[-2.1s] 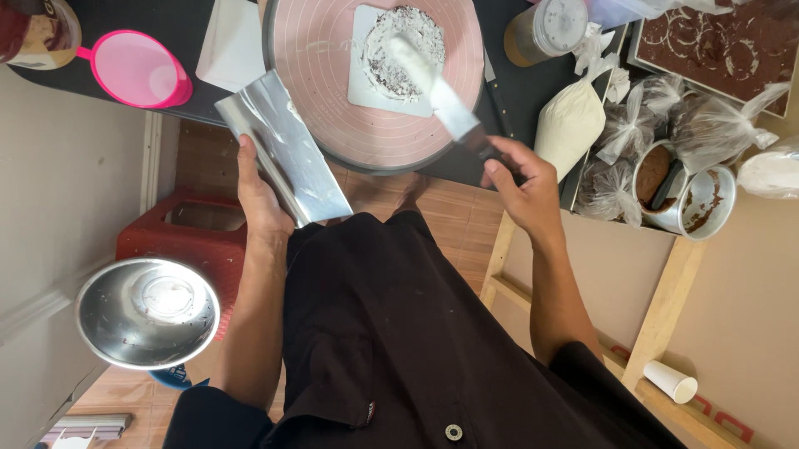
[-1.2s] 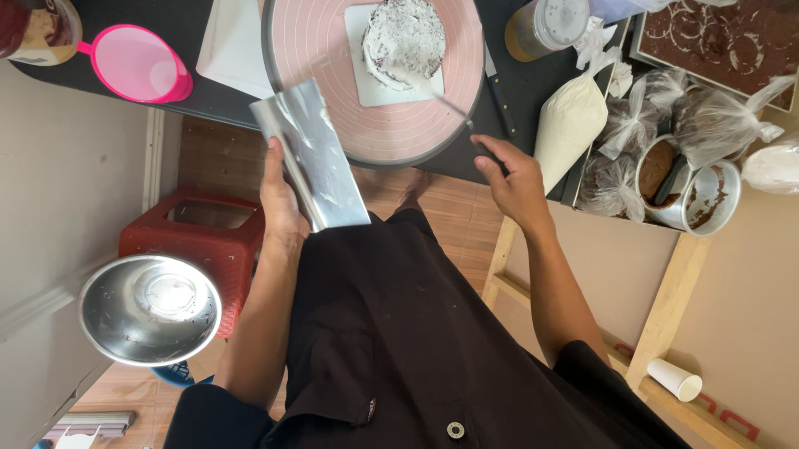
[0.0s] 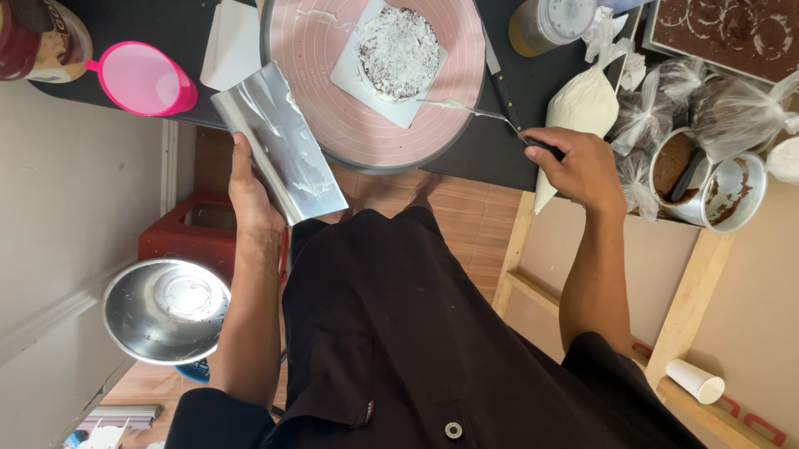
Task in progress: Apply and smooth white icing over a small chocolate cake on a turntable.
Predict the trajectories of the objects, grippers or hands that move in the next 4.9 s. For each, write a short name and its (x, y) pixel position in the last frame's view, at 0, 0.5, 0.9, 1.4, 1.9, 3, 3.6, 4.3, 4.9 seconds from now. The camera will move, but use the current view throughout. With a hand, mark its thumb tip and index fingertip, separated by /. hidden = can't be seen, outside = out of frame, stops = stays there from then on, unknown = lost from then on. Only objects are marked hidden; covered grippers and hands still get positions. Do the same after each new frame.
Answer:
offset icing spatula with black handle: (489, 115) (437, 113) (476, 104) (452, 121) (454, 124) (451, 126) (449, 128) (482, 102) (456, 116)
metal bench scraper: (280, 142) (291, 141) (280, 135) (291, 136) (293, 140) (301, 152) (312, 156) (271, 138) (272, 140)
small iced chocolate cake on white square board: (398, 52) (391, 51) (394, 53) (393, 49) (390, 51) (391, 57) (400, 54) (393, 61) (384, 61)
left hand: (234, 138)/(263, 127) (242, 138)/(270, 129) (234, 136)/(268, 124) (244, 137)/(272, 129) (247, 136)/(276, 136) (253, 144)/(282, 140) (270, 151)/(295, 145) (224, 146)/(254, 132) (226, 146)/(258, 139)
right hand: (524, 151)/(523, 135) (475, 144)/(470, 128) (520, 135)/(515, 122) (477, 152)/(475, 135) (490, 155)/(487, 144) (488, 150)/(489, 130) (479, 160)/(485, 142) (510, 148)/(512, 127) (491, 142)/(486, 124)

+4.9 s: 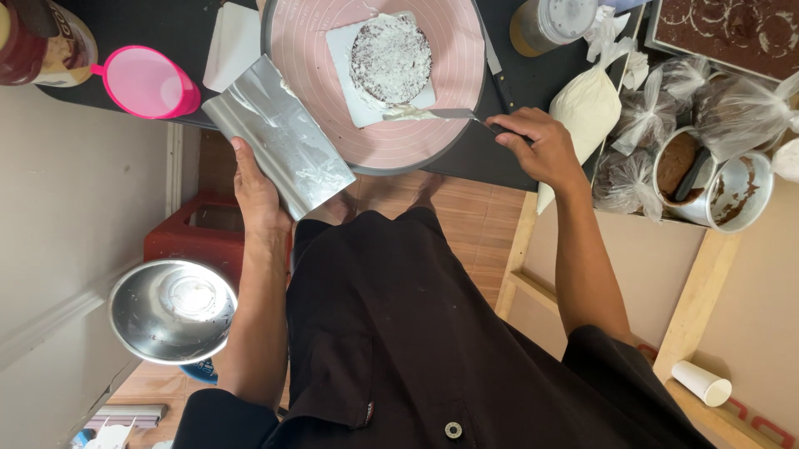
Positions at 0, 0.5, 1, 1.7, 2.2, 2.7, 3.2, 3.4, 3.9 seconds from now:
offset icing spatula with black handle: (462, 114) (476, 108) (455, 104) (483, 79) (508, 83) (423, 150) (536, 118) (503, 130) (448, 163)
metal bench scraper: (280, 137) (277, 131) (271, 127) (266, 132) (294, 137) (366, 157) (376, 150) (380, 153) (352, 148)
left hand: (234, 143)/(266, 137) (233, 134)/(260, 129) (229, 132)/(253, 120) (221, 137)/(254, 129) (249, 141)/(279, 133) (324, 131)/(356, 143) (329, 127)/(358, 137) (335, 129)/(368, 141) (316, 150)/(325, 151)
right hand: (497, 139)/(493, 121) (515, 138)/(507, 129) (495, 125)/(494, 118) (522, 111)/(517, 101) (529, 122)/(521, 112) (451, 171)/(443, 152) (530, 175)/(495, 169) (518, 178)/(496, 168) (478, 180)/(496, 183)

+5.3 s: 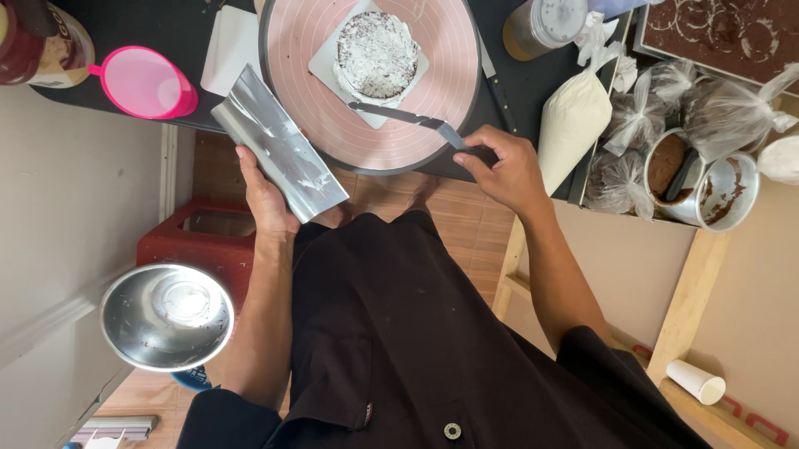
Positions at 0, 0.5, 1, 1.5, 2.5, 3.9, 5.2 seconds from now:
offset icing spatula with black handle: (431, 122) (456, 115) (440, 100) (432, 122) (455, 99) (452, 88) (445, 98)
metal bench scraper: (281, 145) (279, 140) (278, 131) (280, 134) (274, 122) (286, 120) (289, 127)
left hand: (236, 150)/(274, 126) (236, 150)/(268, 132) (236, 141)/(266, 124) (233, 143)/(264, 124) (228, 132)/(258, 113) (241, 124)/(272, 108) (246, 127)/(277, 120)
right hand: (456, 157)/(466, 145) (489, 144)/(500, 139) (461, 139)/(475, 134) (461, 151)/(473, 145) (483, 134)/(495, 130) (482, 117)/(494, 110) (479, 124)/(489, 118)

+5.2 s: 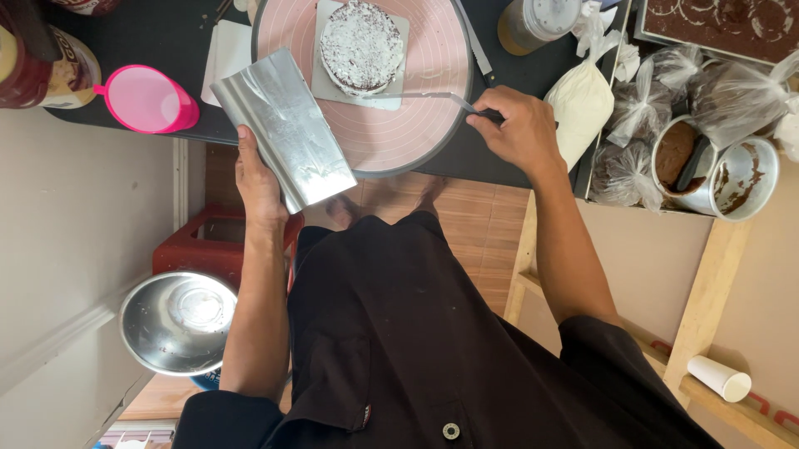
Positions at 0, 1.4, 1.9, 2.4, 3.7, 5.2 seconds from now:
offset icing spatula with black handle: (437, 95) (442, 86) (446, 96) (470, 78) (476, 132) (472, 136)
metal bench scraper: (285, 130) (282, 129) (273, 119) (273, 121) (371, 134) (462, 35)
pink cake turntable: (362, 64) (361, 68) (367, 71) (368, 73) (379, 63) (363, 67)
small iced chocolate cake on white square board: (362, 47) (362, 49) (367, 53) (368, 55) (389, 41) (367, 42)
left hand: (240, 130)/(273, 123) (238, 130)/(270, 123) (228, 121)/(257, 110) (227, 124)/(258, 109) (319, 142)/(349, 128) (279, 106)/(263, 87)
right hand: (472, 119)/(481, 113) (479, 111)/(488, 100) (478, 118)/(486, 107) (506, 104)/(519, 93) (483, 164)/(485, 137) (466, 81)/(481, 54)

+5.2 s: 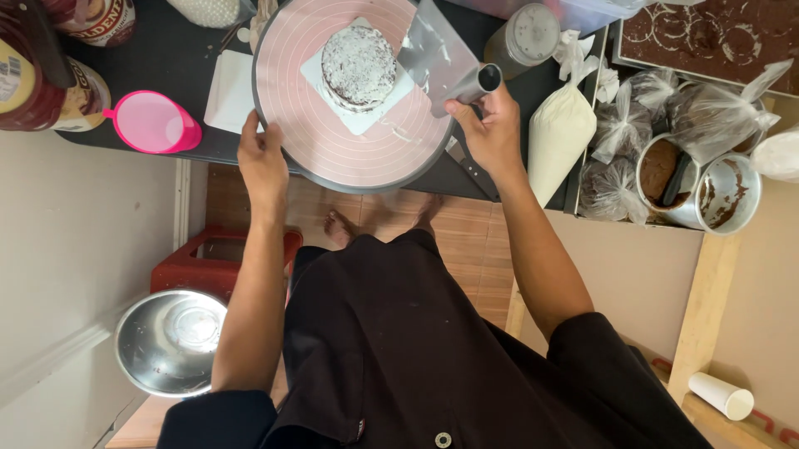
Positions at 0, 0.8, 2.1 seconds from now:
metal bench scraper: (444, 60) (434, 73) (439, 111)
small iced chocolate cake on white square board: (358, 67) (354, 69) (372, 87)
left hand: (275, 126)/(260, 110) (270, 144)/(280, 150) (322, 179)/(329, 184)
right hand: (449, 102)/(462, 77) (434, 120)/(445, 96) (429, 160)/(443, 140)

